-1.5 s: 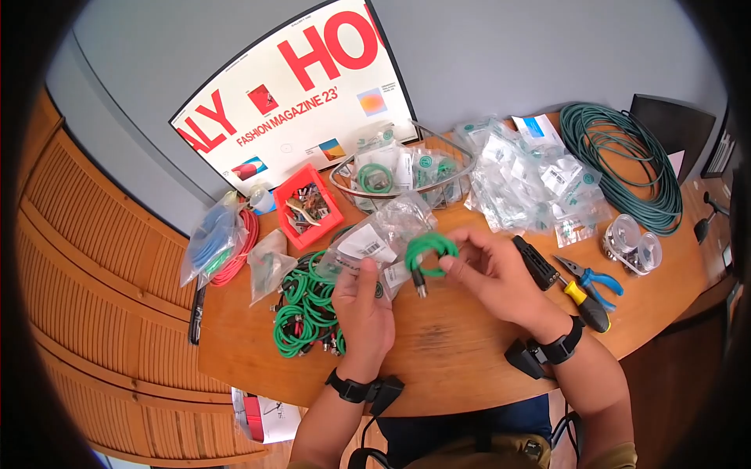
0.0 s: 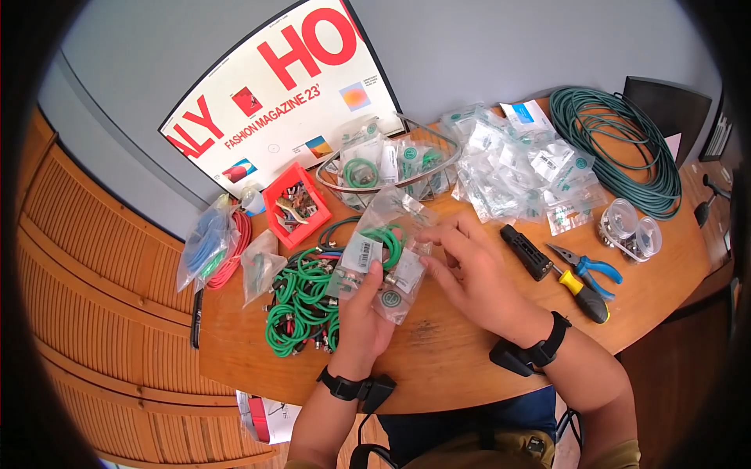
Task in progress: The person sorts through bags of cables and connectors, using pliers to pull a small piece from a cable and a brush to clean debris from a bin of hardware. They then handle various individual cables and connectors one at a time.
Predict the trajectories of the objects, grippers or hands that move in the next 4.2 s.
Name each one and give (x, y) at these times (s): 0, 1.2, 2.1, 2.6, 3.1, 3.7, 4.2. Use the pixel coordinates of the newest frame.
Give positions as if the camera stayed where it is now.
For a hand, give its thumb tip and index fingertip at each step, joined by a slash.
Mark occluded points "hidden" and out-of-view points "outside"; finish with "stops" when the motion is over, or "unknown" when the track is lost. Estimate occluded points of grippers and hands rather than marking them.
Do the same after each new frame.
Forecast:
coiled bright green cable: (381, 250) (382, 245) (399, 259) (417, 257) (376, 247) (366, 128) hidden
clear plastic bag with white label: (383, 252) (380, 251) (396, 264) (410, 266) (376, 257) (368, 119) (394, 161)
left hand: (378, 260)/(382, 233) (396, 269)/(387, 238) (384, 264)/(393, 242) (409, 281)/(411, 249) (382, 268)/(379, 239) (424, 296)/(410, 251) (433, 303)/(423, 253)
right hand: (430, 263)/(417, 235) (432, 263)/(421, 245) (427, 249)/(441, 208) (442, 231)/(452, 212) (409, 269)/(413, 220) (386, 124)/(371, 72) (387, 152)/(399, 147)

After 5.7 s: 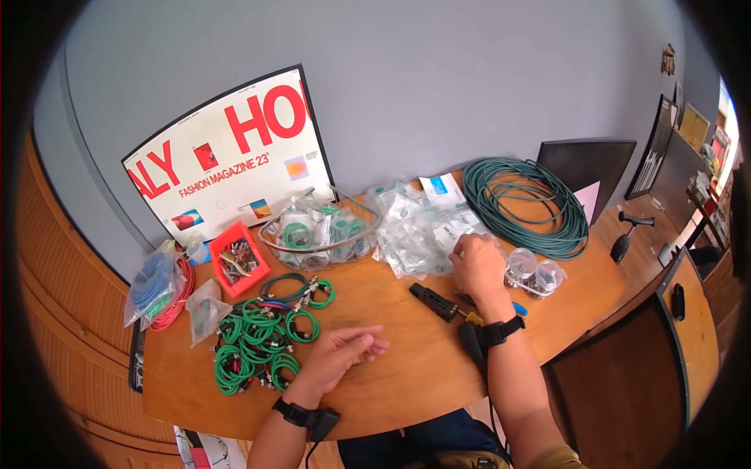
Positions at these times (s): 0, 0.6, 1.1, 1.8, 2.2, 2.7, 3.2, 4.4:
clear plastic bag with white label: (458, 231) (327, 294) (383, 347) (390, 391) (398, 385) (377, 333) (311, 303) (313, 306)
short dark green cable with metal connectors: (284, 286) (284, 286) (284, 286) (284, 286) (309, 282) (378, 243) (398, 229) (357, 315)
short dark green cable with metal connectors: (284, 286) (284, 286) (284, 286) (284, 286) (308, 286) (377, 253) (393, 241) (356, 314)
left hand: (367, 338)/(379, 329) (311, 304)/(328, 286) (367, 343)/(388, 340) (380, 393)/(402, 395) (383, 390)/(405, 388) (362, 332)/(368, 318) (306, 311)/(251, 291) (309, 305)/(326, 311)
right hand: (459, 256)/(462, 254) (354, 351)/(350, 342) (390, 272)/(388, 273) (312, 296)/(302, 287) (331, 294)/(331, 283) (411, 249)/(408, 244) (433, 239)/(428, 232) (394, 319)/(374, 305)

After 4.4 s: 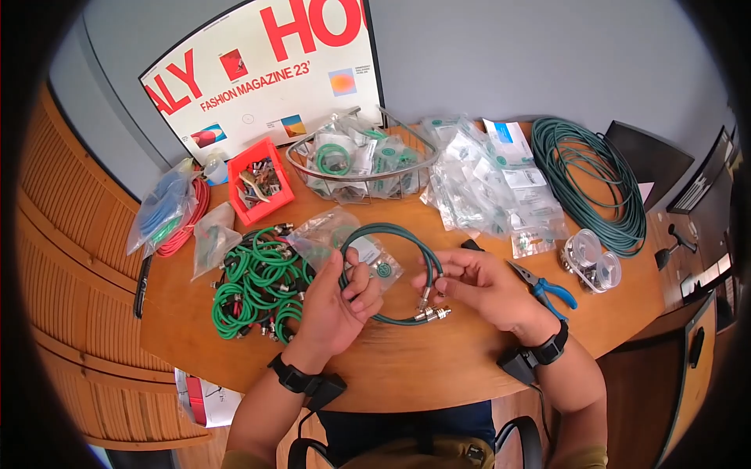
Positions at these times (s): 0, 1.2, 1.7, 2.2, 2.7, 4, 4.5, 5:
short dark green cable with metal connectors: (391, 270) (401, 241) (416, 253) (390, 258) (384, 266) (388, 262) (397, 266) (396, 268)
short dark green cable with metal connectors: (391, 270) (381, 244) stops
left hand: (334, 251)/(355, 261) (354, 261)/(369, 262) (370, 274)/(381, 257) (374, 276)/(393, 280) (347, 258)/(365, 275) (351, 265)/(378, 255) (364, 270)/(385, 250) (385, 284)/(374, 237)
right hand: (439, 286)/(417, 263) (454, 272)/(440, 265) (456, 268)/(440, 234) (435, 284)/(424, 259) (440, 303)/(401, 275) (429, 294)/(425, 276) (431, 295)/(422, 267) (430, 292)/(421, 265)

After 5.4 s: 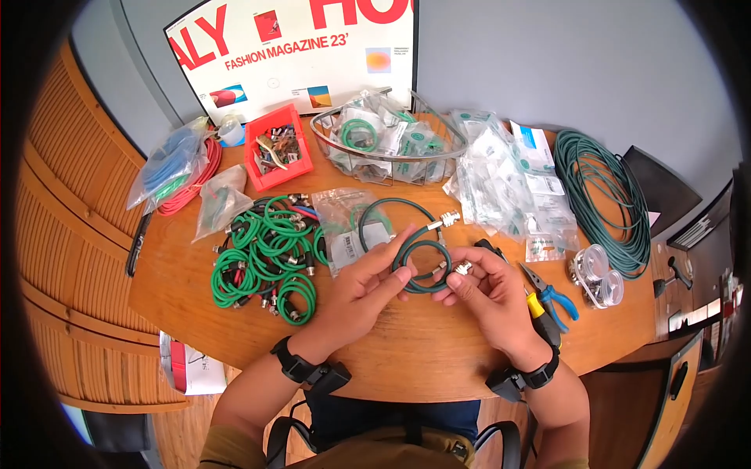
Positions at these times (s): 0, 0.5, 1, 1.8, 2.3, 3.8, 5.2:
short dark green cable with metal connectors: (424, 259) (431, 273) (433, 275) (427, 291) (432, 293) (409, 276) (403, 254)
left hand: (407, 272)/(409, 225) (409, 286)/(420, 246) (413, 290)/(421, 246) (412, 287)/(415, 269) (405, 271)/(422, 255) (385, 254)/(403, 260) (368, 232)/(385, 237)
right hand: (451, 280)/(445, 250) (451, 279)/(445, 247) (457, 276)/(460, 224) (454, 277)/(443, 249) (455, 278)/(445, 253) (435, 296)/(427, 270) (436, 291)/(441, 275)

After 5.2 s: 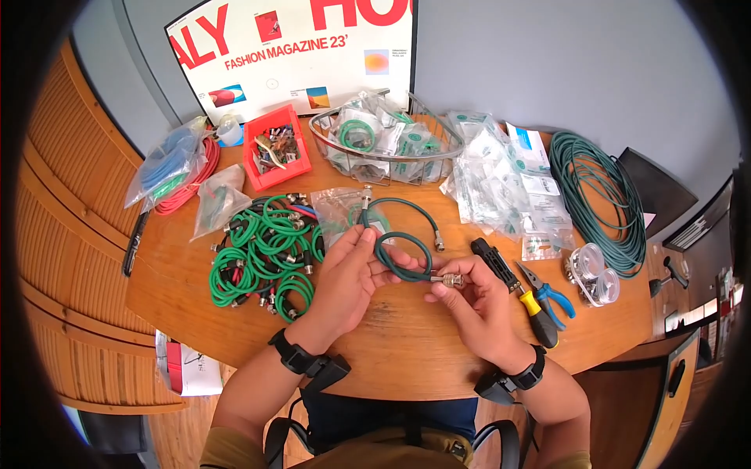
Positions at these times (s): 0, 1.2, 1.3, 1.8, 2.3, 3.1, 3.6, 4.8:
short dark green cable with metal connectors: (401, 252) (421, 252) (422, 252) (422, 251) (422, 258) (420, 259) (423, 255) (428, 266)
left hand: (367, 230)/(383, 235) (415, 291)/(407, 223) (415, 292)/(405, 224) (406, 274)/(407, 221) (410, 277)/(411, 228) (410, 280)/(408, 225) (421, 296)/(412, 223) (414, 291)/(413, 253)
right hand: (434, 288)/(439, 272) (437, 297)/(443, 280) (438, 297)/(443, 279) (441, 290)/(445, 269) (439, 296)/(440, 275) (436, 296)/(437, 278) (436, 291)/(441, 276) (463, 267)/(465, 255)

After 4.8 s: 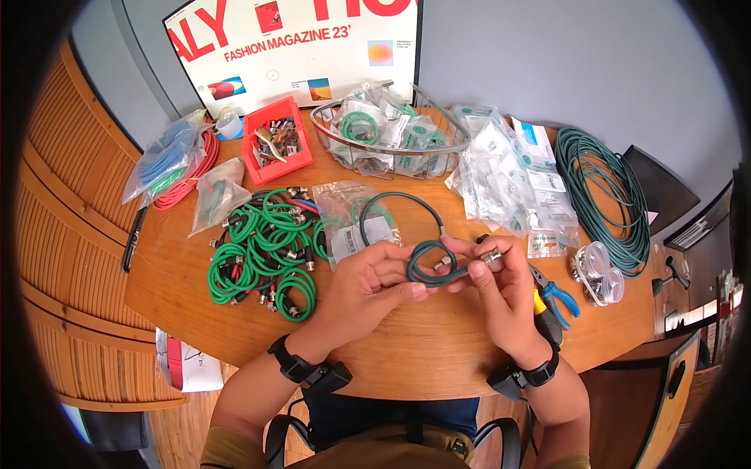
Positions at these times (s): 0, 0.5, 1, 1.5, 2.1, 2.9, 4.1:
short dark green cable with metal connectors: (434, 264) (431, 264) (438, 272) (437, 265) (429, 267) (425, 267) (424, 275)
left hand: (419, 290)/(419, 250) (418, 288)/(420, 235) (428, 299)/(427, 259) (424, 294)/(425, 241) (411, 287)/(408, 234) (400, 262)/(412, 237) (401, 264)/(423, 259)
right hand: (471, 266)/(473, 253) (478, 252)/(476, 248) (485, 250)/(482, 246) (484, 252)/(479, 244) (476, 265)/(472, 253) (460, 283)/(460, 267) (482, 252)/(481, 218)

